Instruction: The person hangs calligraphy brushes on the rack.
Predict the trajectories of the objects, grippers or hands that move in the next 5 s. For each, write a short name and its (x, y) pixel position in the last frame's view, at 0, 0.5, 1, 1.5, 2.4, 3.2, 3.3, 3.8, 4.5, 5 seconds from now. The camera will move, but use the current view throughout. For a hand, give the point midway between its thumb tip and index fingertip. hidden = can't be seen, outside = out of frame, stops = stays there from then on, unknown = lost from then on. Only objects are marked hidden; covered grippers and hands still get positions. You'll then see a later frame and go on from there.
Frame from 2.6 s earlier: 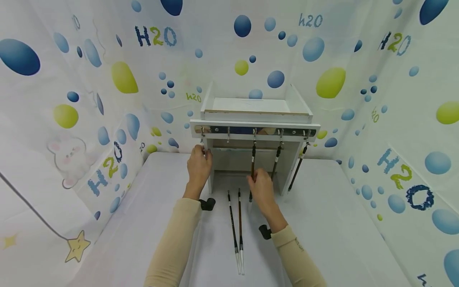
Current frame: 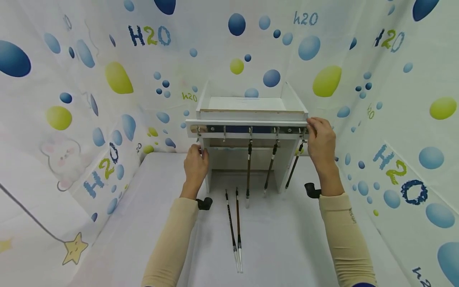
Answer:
dark brown calligraphy brush: (232, 228) (232, 228) (232, 228) (232, 228) (232, 228) (233, 228) (232, 228) (229, 214) (229, 196) (226, 187)
left hand: (198, 149) (198, 149) (198, 148) (201, 168) (225, 208) (226, 215) (226, 215) (224, 200) (224, 183) (220, 176)

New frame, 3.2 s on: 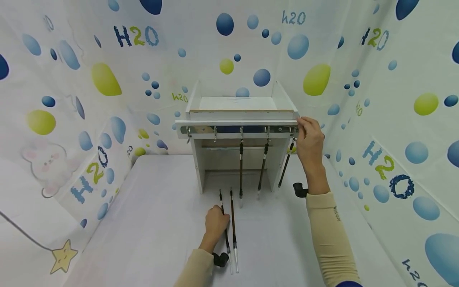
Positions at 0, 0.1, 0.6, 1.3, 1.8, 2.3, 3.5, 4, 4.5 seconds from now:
dark brown calligraphy brush: (226, 229) (226, 228) (221, 214) (220, 196) (217, 188) (215, 187) (215, 186) (215, 174) (216, 167)
left hand: (219, 216) (219, 215) (216, 201) (216, 184) (212, 177) (211, 175) (211, 174) (210, 171) (212, 166)

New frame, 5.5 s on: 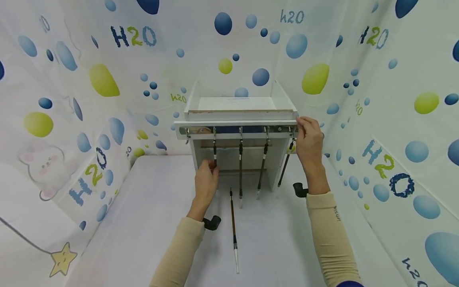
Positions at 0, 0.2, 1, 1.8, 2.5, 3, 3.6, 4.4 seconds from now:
left hand: (211, 165) (211, 165) (212, 164) (218, 189) (226, 207) (228, 210) (227, 214) (226, 206)

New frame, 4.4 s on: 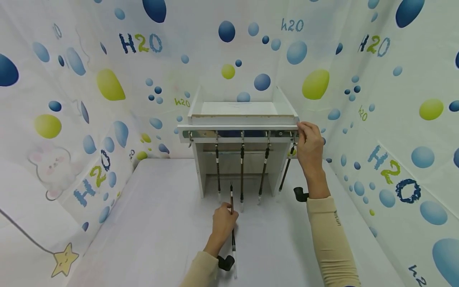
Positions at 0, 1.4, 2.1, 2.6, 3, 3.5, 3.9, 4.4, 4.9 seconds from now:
reddish-brown calligraphy brush: (233, 226) (227, 203) (203, 192) (196, 193) (196, 192) (195, 190) (194, 184) (194, 176) (195, 174)
left hand: (228, 210) (222, 189) (196, 181) (189, 183) (189, 182) (188, 180) (188, 178) (188, 174) (189, 173)

